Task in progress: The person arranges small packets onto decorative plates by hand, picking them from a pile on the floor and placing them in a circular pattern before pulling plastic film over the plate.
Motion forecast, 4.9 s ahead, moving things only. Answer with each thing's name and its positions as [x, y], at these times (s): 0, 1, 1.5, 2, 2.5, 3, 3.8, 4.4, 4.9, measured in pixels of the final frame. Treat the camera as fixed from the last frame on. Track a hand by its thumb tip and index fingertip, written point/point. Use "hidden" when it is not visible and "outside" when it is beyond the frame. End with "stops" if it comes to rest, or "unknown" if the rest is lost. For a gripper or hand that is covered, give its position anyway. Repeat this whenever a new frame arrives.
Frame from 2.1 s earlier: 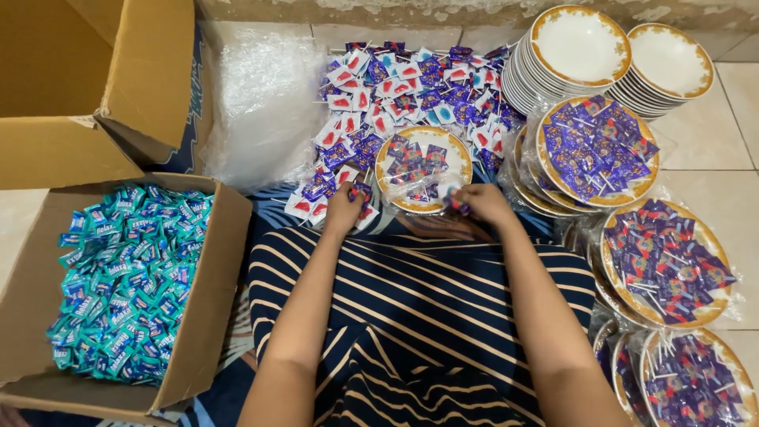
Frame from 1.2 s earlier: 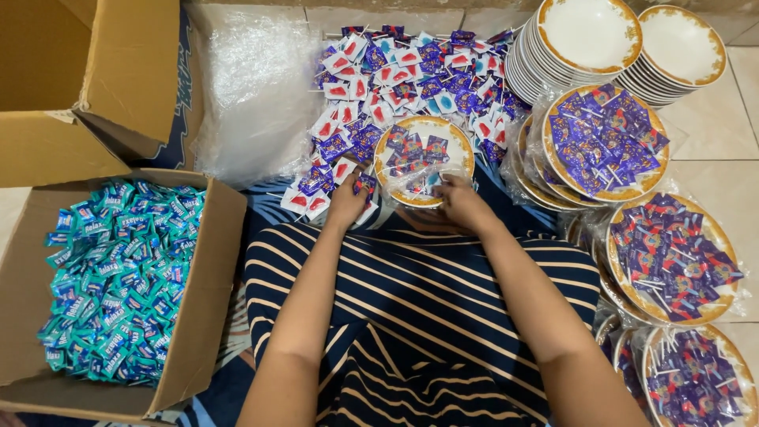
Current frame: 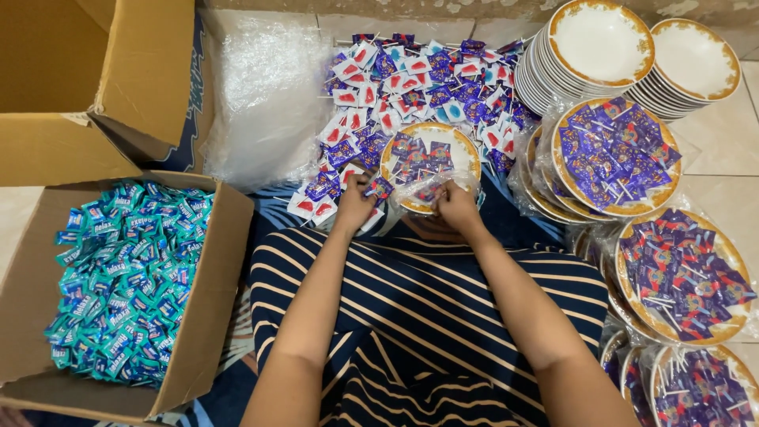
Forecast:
gold-rimmed plate of lollipops: [431, 168] [431, 168] [431, 168] [431, 168] [431, 168] [431, 168] [427, 166] [421, 168] [412, 168]
clear plastic sleeve: [429, 184] [431, 184] [428, 184] [428, 184] [428, 184] [428, 184] [429, 180] [421, 187] [413, 184]
purple and white lollipop packet: [378, 187] [397, 201] [435, 192] hidden hidden hidden hidden hidden hidden
left hand: [377, 197]/[366, 181] [388, 201]/[382, 192] [368, 187]/[367, 183] [372, 190]/[373, 185] [374, 192]/[376, 187] [376, 201]/[377, 199] [367, 199]/[369, 178] [383, 185]/[382, 183] [376, 177]/[372, 175]
right hand: [435, 198]/[433, 196] [415, 204]/[412, 197] [452, 199]/[450, 201] [488, 187]/[483, 188] [488, 207]/[489, 198] [455, 197]/[453, 189] [416, 218]/[406, 194] [473, 181]/[480, 170] [479, 159]/[467, 158]

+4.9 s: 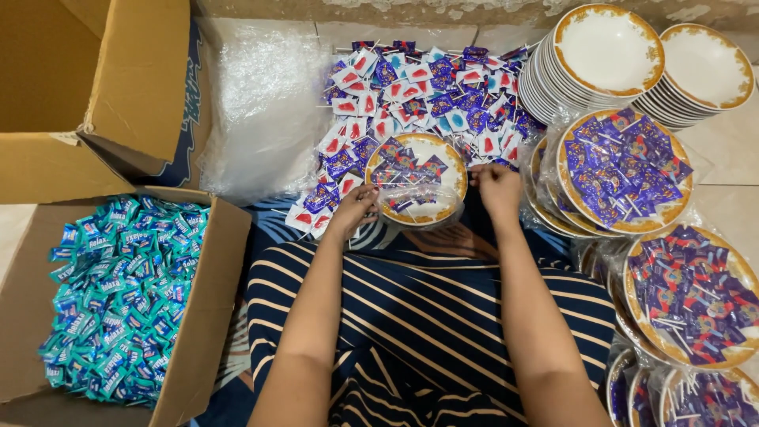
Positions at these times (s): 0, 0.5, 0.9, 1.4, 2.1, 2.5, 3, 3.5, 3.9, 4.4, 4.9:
purple and white lollipop packet: hidden hidden hidden hidden [446, 121] [444, 150] [424, 199] hidden hidden hidden hidden
purple and white lollipop packet: hidden hidden hidden hidden hidden hidden hidden hidden hidden [389, 115] [364, 108]
purple and white lollipop packet: hidden hidden hidden hidden hidden hidden hidden hidden [446, 116] [442, 115] [472, 108]
left hand: [378, 190]/[373, 187] [389, 208]/[377, 197] [415, 237]/[412, 227] [408, 226]/[416, 206] [407, 218]/[411, 195] [411, 228]/[412, 207] [411, 233]/[422, 211] [424, 236]/[433, 204] [395, 153]/[395, 138] [413, 137]/[406, 122] [373, 121]/[371, 107]
right hand: [484, 173]/[471, 171] [437, 200]/[432, 205] [431, 208]/[429, 202] [463, 153]/[461, 149] [446, 135]/[449, 119] [452, 152]/[448, 148] [425, 193]/[422, 179] [446, 168]/[440, 172] [451, 145]/[449, 130] [442, 130]/[431, 123] [476, 126]/[462, 118]

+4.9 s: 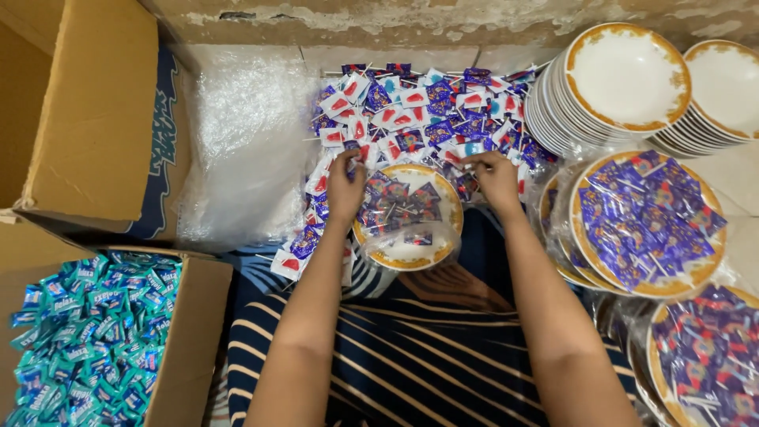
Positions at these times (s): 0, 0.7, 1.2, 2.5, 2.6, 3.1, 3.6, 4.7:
purple and white lollipop packet: [352, 154] [364, 249] [395, 268] hidden hidden hidden hidden hidden
purple and white lollipop packet: [473, 151] [409, 251] hidden hidden hidden hidden hidden hidden
purple and white lollipop packet: hidden hidden hidden hidden hidden hidden [369, 163] [356, 238]
purple and white lollipop packet: hidden hidden hidden hidden hidden hidden [478, 135] [419, 246]
left hand: [362, 168]/[360, 152] [366, 259]/[367, 243] [388, 274]/[391, 261] [411, 173]/[415, 160] [418, 167]/[417, 156] [393, 159]/[395, 147] [364, 173]/[370, 158] [354, 244]/[352, 229]
right hand: [478, 168]/[462, 160] [412, 272]/[407, 265] [416, 273]/[407, 251] [465, 163]/[458, 152] [459, 152]/[453, 138] [435, 145]/[431, 135] [470, 140]/[473, 127] [403, 284]/[405, 253]

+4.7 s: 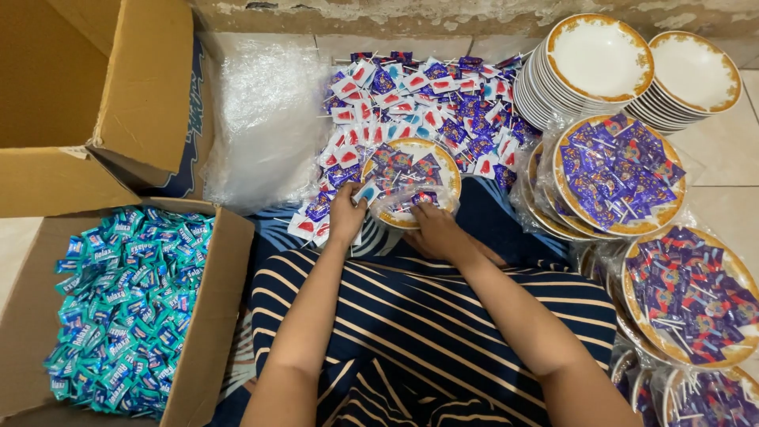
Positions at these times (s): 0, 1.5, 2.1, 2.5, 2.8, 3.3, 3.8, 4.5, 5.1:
purple and white lollipop packet: [366, 193] [419, 209] hidden hidden hidden hidden hidden hidden hidden
purple and white lollipop packet: hidden hidden hidden hidden hidden [431, 113] [444, 111] [448, 130] hidden
purple and white lollipop packet: hidden hidden hidden hidden hidden hidden hidden [384, 137] [363, 197]
left hand: [365, 199]/[363, 186] [415, 225]/[419, 220] [393, 208]/[397, 200] [381, 167]/[381, 144] [393, 134]/[393, 128] [400, 144]/[392, 135] [403, 149]/[401, 136] [381, 144]/[385, 136] [366, 204]/[363, 191]
right hand: [409, 233]/[410, 207] [430, 204]/[423, 204] [410, 221]/[411, 203] [431, 164]/[426, 165] [435, 131]/[429, 128] [428, 133]/[424, 128] [447, 126]/[442, 116] [450, 140]/[446, 132] [411, 222]/[414, 220]

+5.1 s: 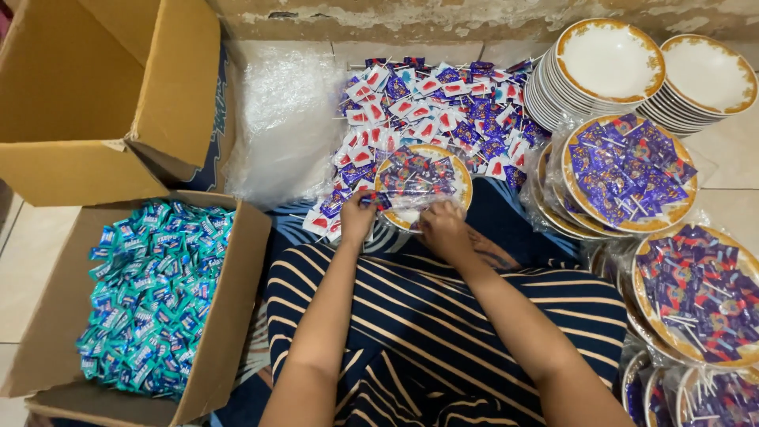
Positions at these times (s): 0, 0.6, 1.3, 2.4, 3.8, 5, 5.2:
purple and white lollipop packet: hidden hidden hidden hidden [361, 150] [399, 206] [404, 203]
left hand: [376, 207]/[374, 194] [382, 214]/[379, 195] [389, 215]/[395, 210] [414, 140]/[413, 142] [364, 152]/[361, 147] [389, 207]/[391, 189] [393, 210]/[396, 200]
right hand: [420, 224]/[424, 223] [427, 213]/[425, 211] [414, 237]/[421, 218] [450, 135]/[443, 130] [465, 127]/[479, 132] [440, 222]/[437, 215] [437, 221]/[437, 212]

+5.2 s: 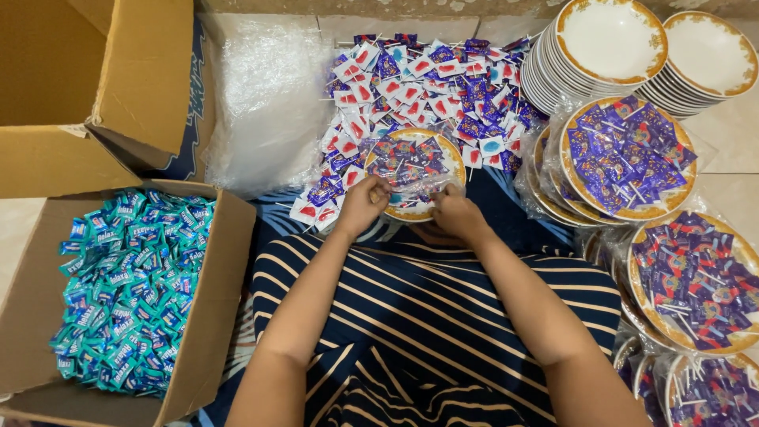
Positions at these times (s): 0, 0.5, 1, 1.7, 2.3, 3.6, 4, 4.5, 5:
gold-rimmed plate of lollipops: [413, 174] [414, 174] [414, 172] [408, 166] [409, 167] [380, 152] stops
clear plastic sleeve: [415, 190] [417, 191] [414, 188] [408, 180] [410, 181] [383, 168] stops
purple and white lollipop packet: hidden hidden [491, 141] [444, 169] [419, 190] hidden hidden hidden hidden
purple and white lollipop packet: hidden hidden hidden hidden hidden hidden [440, 129] [407, 163] hidden
left hand: [387, 198]/[390, 187] [415, 218]/[427, 214] [404, 223]/[409, 203] [406, 204]/[411, 189] [411, 221]/[421, 202] [387, 201]/[390, 181] [386, 202]/[393, 184] [383, 187]/[388, 170] [398, 203]/[398, 181]
right hand: [433, 208]/[432, 199] [467, 187]/[468, 192] [480, 168]/[488, 136] [454, 176]/[450, 160] [427, 195]/[414, 190] [444, 144]/[446, 129] [449, 137]/[451, 133] [420, 173]/[412, 167] [461, 157]/[462, 147]

